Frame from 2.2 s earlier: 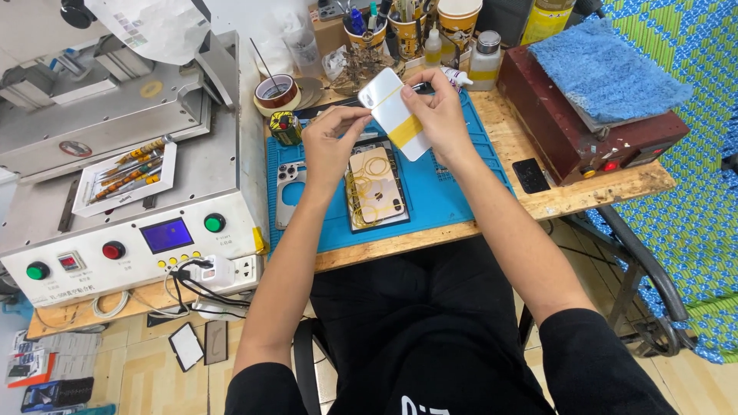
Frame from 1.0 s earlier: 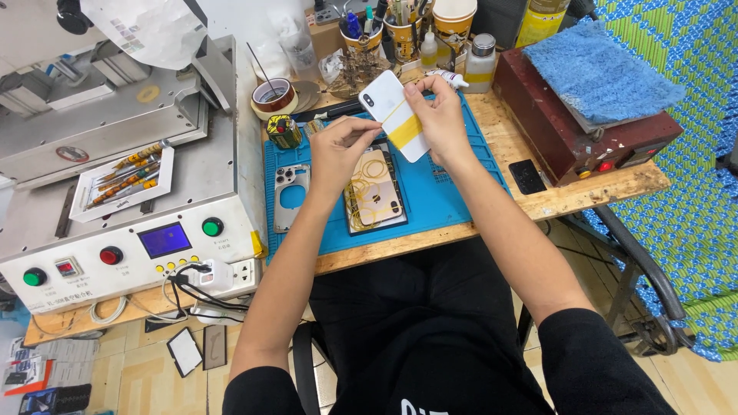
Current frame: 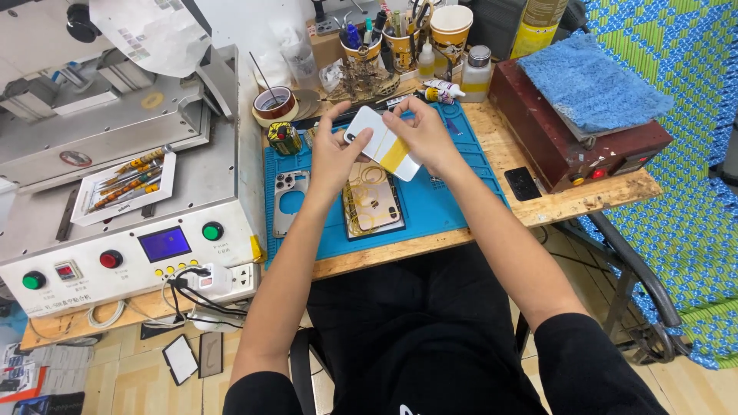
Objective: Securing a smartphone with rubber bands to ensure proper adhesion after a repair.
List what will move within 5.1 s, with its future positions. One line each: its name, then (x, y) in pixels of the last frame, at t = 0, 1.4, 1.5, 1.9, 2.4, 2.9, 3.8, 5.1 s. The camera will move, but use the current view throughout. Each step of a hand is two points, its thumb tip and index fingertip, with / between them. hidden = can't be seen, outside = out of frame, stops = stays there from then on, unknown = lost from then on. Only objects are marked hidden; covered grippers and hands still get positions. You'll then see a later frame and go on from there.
white smartphone: (383, 143) (382, 144) (383, 144) (384, 145) (384, 146) (374, 140) (375, 122) (393, 119)
yellow rubber band: (382, 144) (379, 140) (380, 141) (382, 142) (383, 145) (375, 141) (378, 128) hidden
left hand: (371, 131)/(348, 105) (364, 126)/(357, 113) (366, 126)/(359, 113) (366, 127)/(359, 115) (365, 129)/(359, 116) (354, 122)/(349, 111) (348, 115)/(334, 105) (385, 142)/(386, 131)
right hand: (381, 114)/(392, 118) (402, 97)/(395, 115) (409, 94)/(397, 113) (413, 91)/(400, 114) (418, 90)/(402, 118) (404, 94)/(391, 113) (391, 107)/(385, 103) (418, 106)/(411, 111)

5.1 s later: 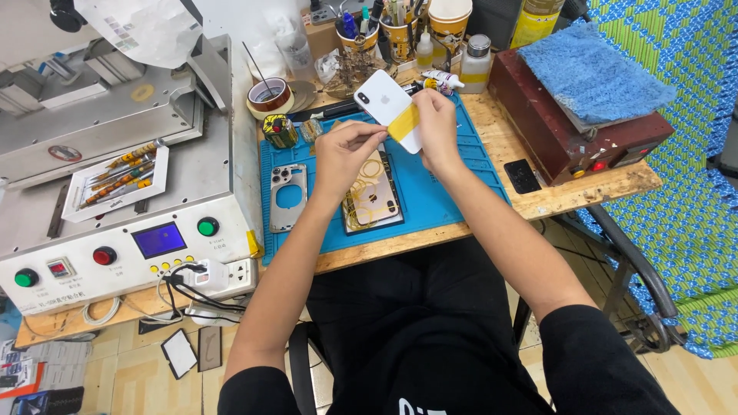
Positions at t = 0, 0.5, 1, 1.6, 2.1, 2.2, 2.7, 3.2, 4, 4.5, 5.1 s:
white smartphone: (391, 111) (388, 110) (391, 103) (375, 134) (376, 160) (378, 162) (381, 144) (381, 150) (387, 146) (398, 126) (390, 166)
yellow rubber band: hidden hidden hidden hidden (364, 127) (360, 130) (358, 124) (357, 119) (350, 116) hidden hidden
left hand: (383, 134)/(384, 124) (382, 133)/(383, 122) (373, 168)/(371, 153) (367, 149)/(365, 148) (353, 121)/(347, 111) (349, 124)/(347, 115) (354, 149)/(356, 136) (350, 124)/(349, 115) (338, 108)/(333, 104) (361, 120)/(362, 138) (362, 122)/(369, 133)
right hand: (416, 97)/(410, 102) (414, 96)/(409, 105) (406, 85)/(400, 96) (377, 114)/(378, 115) (363, 140)/(356, 129) (364, 141)/(354, 129) (373, 121)/(369, 101) (371, 128)/(364, 130) (378, 124)/(379, 125) (396, 102)/(394, 109) (370, 152)/(369, 147)

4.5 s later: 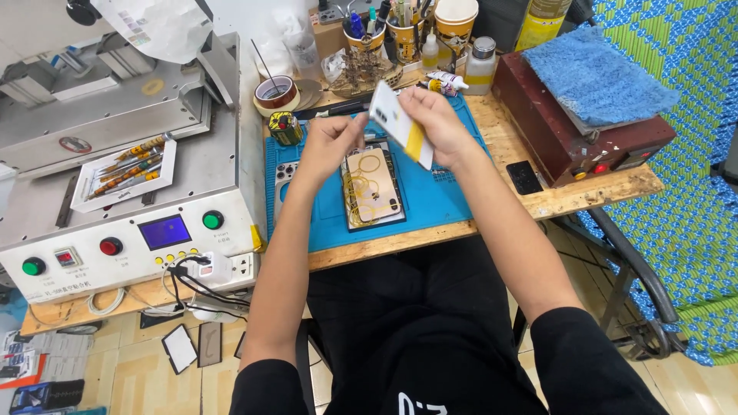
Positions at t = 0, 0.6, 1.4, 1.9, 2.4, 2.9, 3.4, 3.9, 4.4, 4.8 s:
white smartphone: (401, 124) (393, 163) (397, 110) stops
yellow rubber band: hidden hidden (390, 96) (386, 103) (388, 109) (391, 108) (394, 107) (394, 108) (395, 110) (397, 114)
left hand: (365, 117)/(366, 135) (367, 119)/(373, 130) (364, 115)/(359, 109) (367, 120)/(369, 114) (372, 125)/(375, 120) (384, 136)/(387, 131) (385, 133)/(384, 114) (387, 134)/(383, 117) (387, 134)/(385, 119) (388, 134)/(387, 123)
right hand: (400, 100)/(399, 108) (373, 149)/(373, 144) (404, 86)/(413, 86) (400, 89)/(410, 90) (402, 89)/(413, 94) (405, 86)/(415, 97) (406, 86)/(415, 99) stops

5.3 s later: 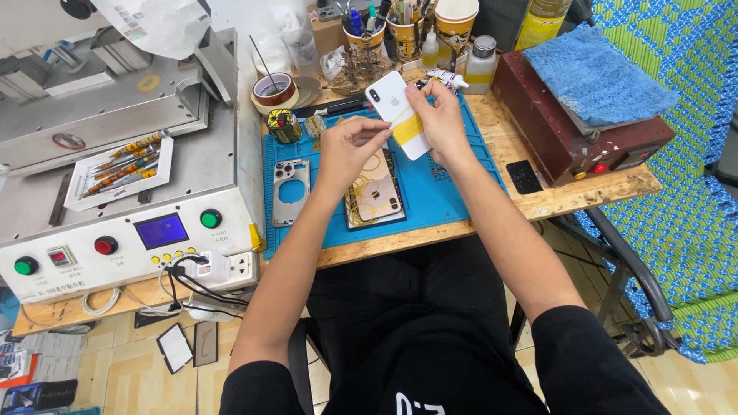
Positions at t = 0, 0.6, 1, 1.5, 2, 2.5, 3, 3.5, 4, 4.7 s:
white smartphone: (399, 114) (400, 114) (398, 116) (400, 115) (403, 111) (398, 117) (388, 147) (385, 161) (395, 122) (392, 174)
yellow rubber band: hidden hidden hidden hidden (370, 171) (370, 169) (356, 113) (358, 132) (359, 137) (361, 144)
left hand: (389, 133)/(389, 120) (390, 135)/(391, 125) (392, 135)/(392, 124) (391, 133)/(389, 120) (377, 181)/(374, 174) (370, 166)/(376, 148) (351, 122)/(350, 102) (351, 117)/(348, 96) (367, 124)/(362, 108) (346, 110)/(370, 138)
right hand: (411, 85)/(417, 100) (413, 84)/(418, 102) (406, 93)/(417, 102) (407, 87)/(420, 90) (411, 88)/(410, 93) (403, 94)/(402, 97) (376, 124)/(370, 105) (370, 138)/(369, 142) (401, 95)/(399, 98) (370, 155)/(372, 155)

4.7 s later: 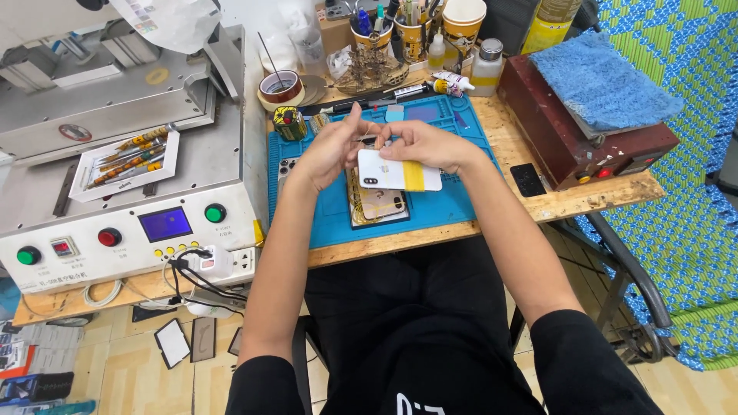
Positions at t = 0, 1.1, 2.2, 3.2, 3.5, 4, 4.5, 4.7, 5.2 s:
white smartphone: (399, 172) (396, 120) (403, 116) (405, 118) (405, 115) (406, 117) (399, 120) (398, 120) (359, 99)
yellow rubber band: (369, 141) (387, 106) (396, 110) (404, 121) (407, 119) (409, 122) hidden hidden hidden
left hand: (355, 106)/(378, 136) (377, 112)/(360, 92) (383, 126)/(382, 120) (389, 132)/(389, 123) (391, 132)/(392, 124) (393, 135)/(394, 126) (398, 138)/(381, 120) (395, 134)/(382, 118) (363, 108)/(346, 97)
right hand: (377, 152)/(379, 152) (400, 98)/(406, 93) (410, 86)/(423, 96) (415, 87)/(420, 105) (419, 87)/(426, 105) (418, 86)/(427, 105) (411, 89)/(420, 100) (409, 90)/(418, 100) (379, 115)/(381, 113)

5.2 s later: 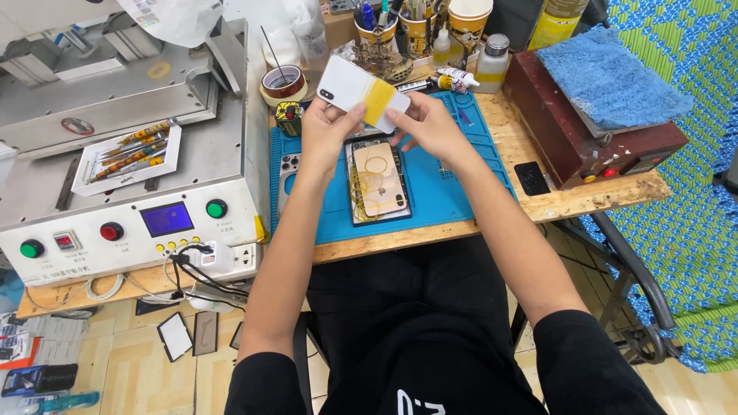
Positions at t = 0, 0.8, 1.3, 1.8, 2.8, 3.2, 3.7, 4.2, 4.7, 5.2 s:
white smartphone: (363, 95) (356, 108) (378, 96) (388, 90) (388, 88) (387, 88) (381, 92) (325, 140) (323, 181) (324, 183)
left hand: (367, 104)/(350, 93) (346, 90)/(334, 75) (365, 101)/(345, 88) (374, 111)/(376, 101) (377, 115)/(379, 105) (378, 113)/(380, 107) (373, 104)/(332, 76) (328, 107)/(322, 106) (329, 160)/(319, 152) (333, 159)/(331, 150)
right hand: (383, 111)/(386, 109) (375, 131)/(376, 92) (375, 133)/(391, 80) (380, 122)/(401, 74) (380, 119)/(401, 74) (382, 121)/(398, 76) (382, 121)/(388, 78) (384, 116)/(368, 97) (378, 140)/(375, 123) (373, 157)/(370, 141)

